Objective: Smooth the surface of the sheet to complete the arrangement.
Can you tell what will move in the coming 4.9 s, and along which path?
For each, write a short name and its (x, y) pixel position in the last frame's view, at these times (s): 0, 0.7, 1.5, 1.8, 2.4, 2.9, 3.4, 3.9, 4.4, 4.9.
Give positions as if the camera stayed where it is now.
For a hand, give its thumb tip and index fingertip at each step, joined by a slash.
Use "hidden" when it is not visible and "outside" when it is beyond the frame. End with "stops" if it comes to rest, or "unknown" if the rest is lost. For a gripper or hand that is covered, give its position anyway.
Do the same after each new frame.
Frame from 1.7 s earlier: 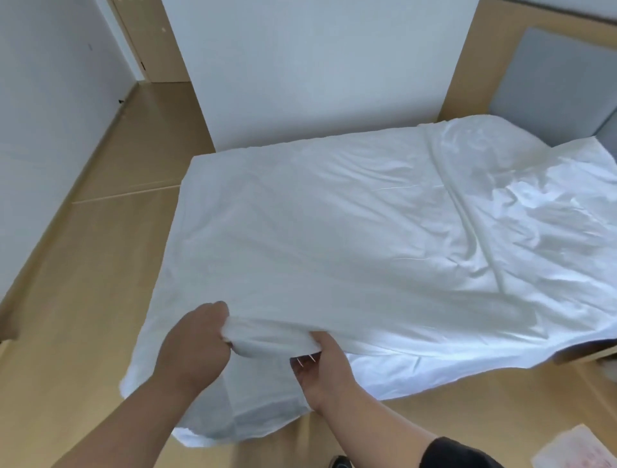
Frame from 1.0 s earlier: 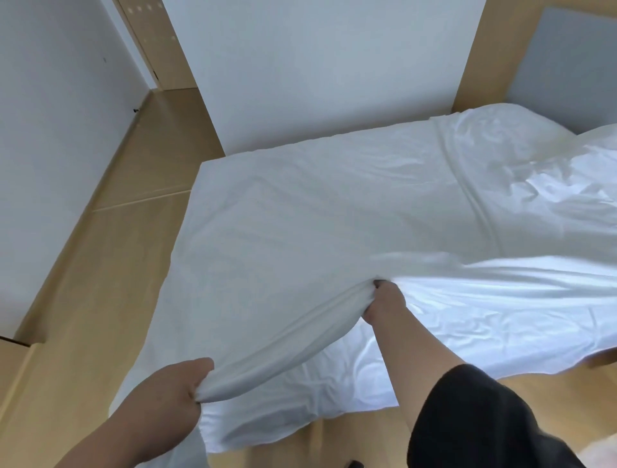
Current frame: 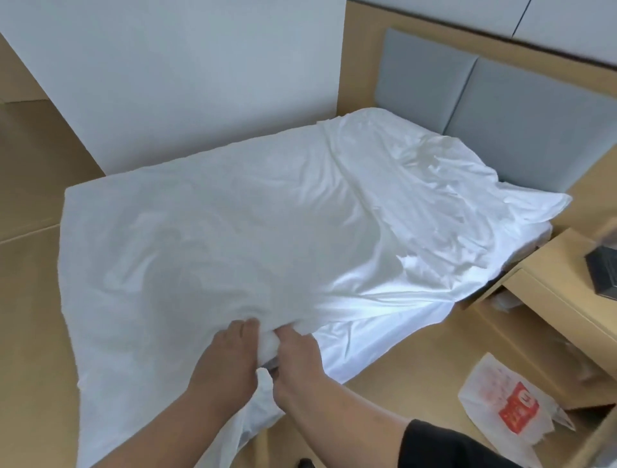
white top sheet (duvet): (280, 236) (295, 216) (286, 195) (322, 179) (364, 179) (393, 164) (414, 155) (401, 148) (440, 118) (420, 122)
left hand: (244, 358)/(253, 323) (217, 353)/(225, 341) (325, 291)/(331, 264) (328, 267)/(330, 261) (337, 262)/(340, 256) (423, 224)/(428, 222) (457, 205)/(462, 212) (472, 196)/(465, 195) (461, 121)/(463, 125) (454, 127)/(455, 133)
right hand: (271, 334)/(263, 330) (328, 292)/(325, 288) (346, 282)/(342, 275) (391, 261)/(372, 269) (460, 219)/(460, 221) (448, 215)/(446, 223) (500, 190)/(500, 193) (489, 184)/(485, 193) (482, 182)/(488, 198) (441, 174)/(433, 179)

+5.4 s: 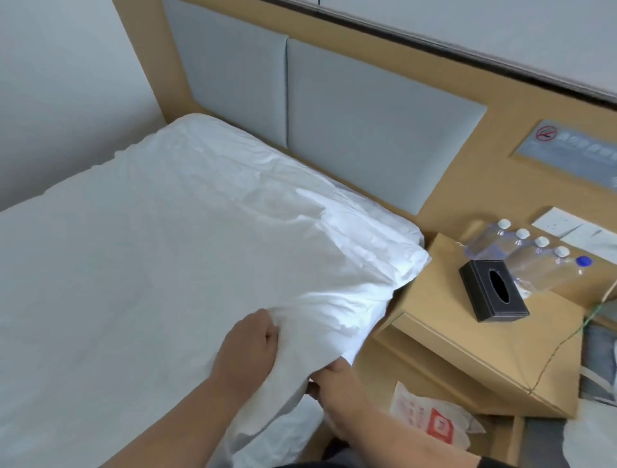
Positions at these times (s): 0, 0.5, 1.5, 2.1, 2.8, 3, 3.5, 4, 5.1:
white top sheet (duvet): (178, 270) (219, 279) (257, 269) (295, 208) (361, 216) (367, 204) (333, 203) (339, 217) (275, 221)
left hand: (273, 325)/(265, 339) (287, 380)/(290, 377) (353, 361)/(351, 368) (355, 248)/(356, 249) (355, 194)/(355, 185) (356, 166)/(359, 167) (351, 219)/(348, 203) (356, 237)/(341, 227) (316, 259)/(300, 264)
right hand: (304, 369)/(288, 350) (347, 313)/(325, 318) (405, 253)/(407, 252) (408, 209)/(413, 198) (419, 208)/(425, 208) (425, 200)/(430, 200) (413, 228)/(420, 222) (418, 229)/(423, 239) (319, 210)/(315, 196)

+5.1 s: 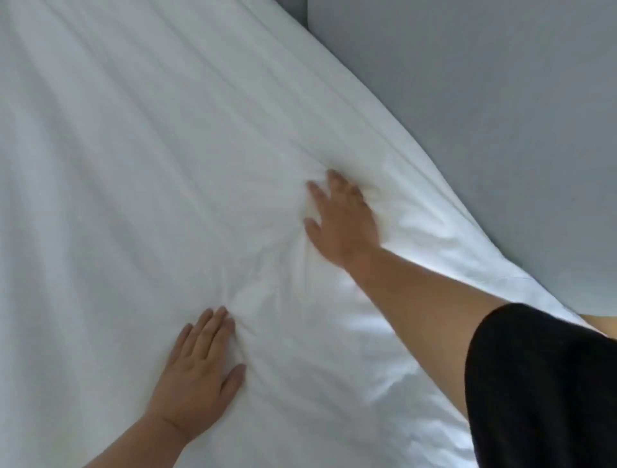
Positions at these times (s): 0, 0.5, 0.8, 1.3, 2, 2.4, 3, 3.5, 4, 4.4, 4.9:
white top sheet (duvet): (183, 232) (196, 154) (182, 135) (143, 95) (124, 89) (114, 85) (146, 93) (182, 108) (220, 170) (135, 186) (191, 242)
left hand: (242, 358)/(222, 332) (236, 231)/(206, 192) (230, 237)/(210, 198) (167, 125)/(145, 116) (166, 125)/(145, 110) (163, 120)/(145, 109) (165, 125)/(146, 115) (166, 136)/(142, 114) (174, 139)/(143, 128) (237, 242)/(216, 199) (296, 354)/(263, 300)
right hand: (312, 219)/(317, 182) (278, 145)/(286, 109) (324, 114)/(343, 91) (284, 91)/(295, 65) outside outside (242, 7)/(261, 7) (190, 89)/(192, 64) (349, 130)/(372, 124) (163, 213)/(166, 191) (451, 263)/(479, 251)

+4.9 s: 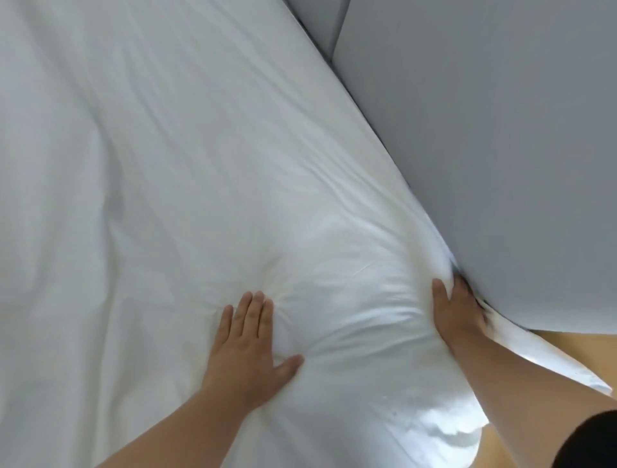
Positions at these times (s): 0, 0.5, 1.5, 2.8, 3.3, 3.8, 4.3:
white top sheet (duvet): (188, 232) (183, 231) (238, 264) outside outside outside outside
left hand: (300, 353)/(265, 298) (276, 308)/(255, 269) (352, 384)/(329, 313) outside outside outside outside
right hand: (438, 281)/(458, 273) (274, 238)/(289, 203) (481, 349)/(493, 360) outside outside outside outside

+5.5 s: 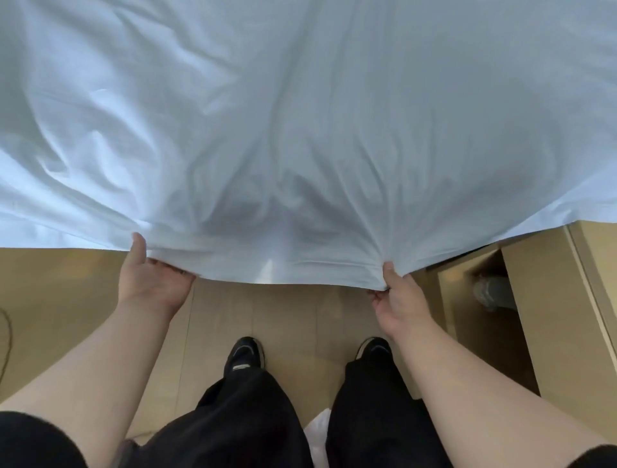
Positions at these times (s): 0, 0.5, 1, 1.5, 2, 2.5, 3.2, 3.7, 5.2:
white top sheet (duvet): (304, 135) (243, 122) (294, 136) (259, 52) outside outside outside outside outside
left hand: (153, 233)/(171, 229) (44, 275)/(68, 278) (86, 270)/(98, 280) (96, 268)/(95, 286) (98, 113)/(102, 75) outside outside outside outside
right hand: (382, 260)/(382, 255) (329, 267)/(326, 286) (329, 269)/(321, 286) (353, 257)/(351, 272) (304, 113)/(339, 99) outside/(8, 108) outside outside outside

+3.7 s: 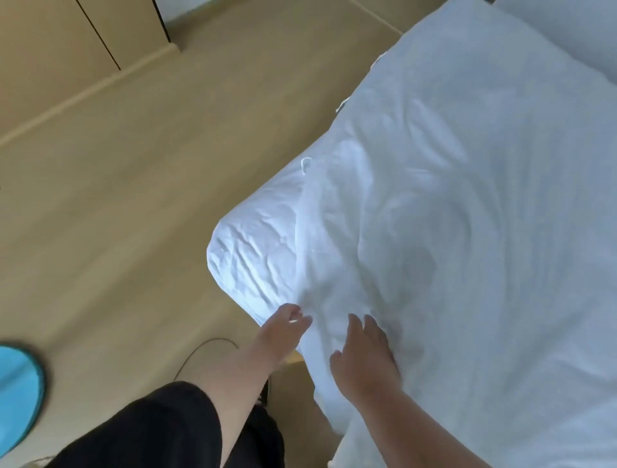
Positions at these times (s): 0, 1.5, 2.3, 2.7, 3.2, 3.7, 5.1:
white top sheet (duvet): (472, 227) (503, 280) (593, 434) (511, 347) (416, 286) (403, 255) (503, 280)
left hand: (310, 314)/(301, 308) (331, 318)/(343, 302) outside/(551, 452) (348, 351)/(333, 319) (416, 357)/(425, 327) (177, 242)/(161, 226) (423, 326)/(412, 308)
right hand: (342, 347)/(354, 312) (396, 361)/(392, 340) outside (436, 387)/(436, 353) (544, 407)/(570, 428) (242, 291)/(236, 267) (452, 294)/(460, 273)

